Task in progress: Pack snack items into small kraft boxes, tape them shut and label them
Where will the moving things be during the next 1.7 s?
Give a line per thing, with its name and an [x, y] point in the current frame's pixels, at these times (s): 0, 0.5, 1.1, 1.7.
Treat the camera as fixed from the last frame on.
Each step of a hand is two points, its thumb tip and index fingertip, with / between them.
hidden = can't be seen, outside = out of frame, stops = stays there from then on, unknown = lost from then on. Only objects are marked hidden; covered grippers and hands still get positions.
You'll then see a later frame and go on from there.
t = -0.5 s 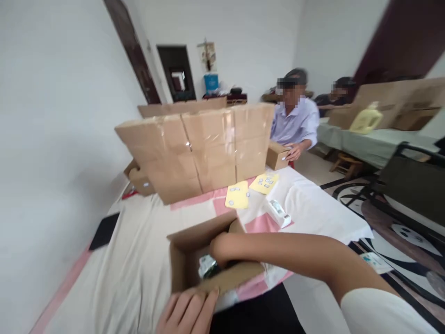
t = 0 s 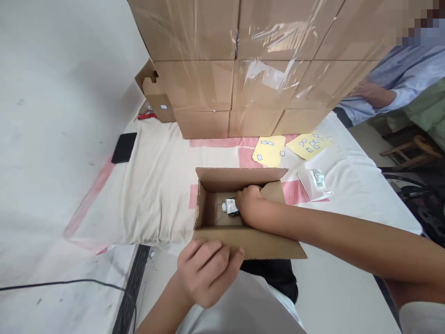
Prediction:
left hand: [233, 248]/[240, 252] [221, 236]/[226, 239] [203, 203]/[181, 176] [214, 206]/[216, 197]

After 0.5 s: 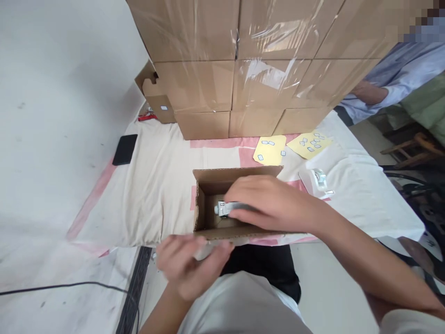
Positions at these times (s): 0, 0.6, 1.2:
left hand: [224, 237]/[229, 240] [205, 204]/[183, 178] [216, 207]/[218, 198]
right hand: [235, 213]/[236, 208] [276, 202]/[296, 170] [292, 204]/[275, 203]

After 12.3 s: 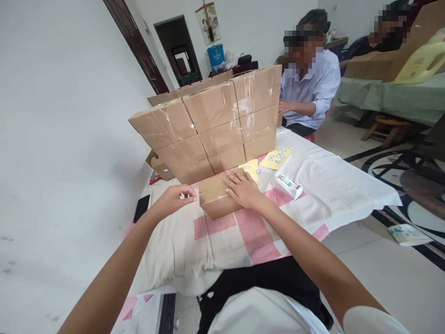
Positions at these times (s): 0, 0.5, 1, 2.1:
strip of clear tape: [197, 194] [208, 191] [211, 189] hidden
left hand: [196, 197]/[195, 201] [207, 193]/[206, 195] [207, 191]/[209, 184] [203, 191]/[198, 182]

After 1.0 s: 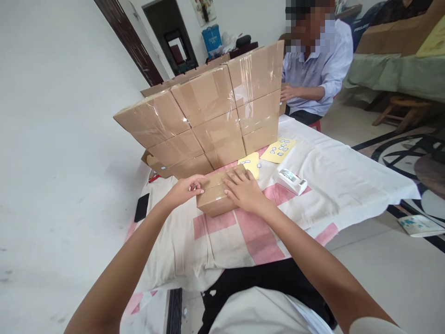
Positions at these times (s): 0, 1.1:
left hand: [203, 190]/[205, 182] [199, 190]/[194, 179]

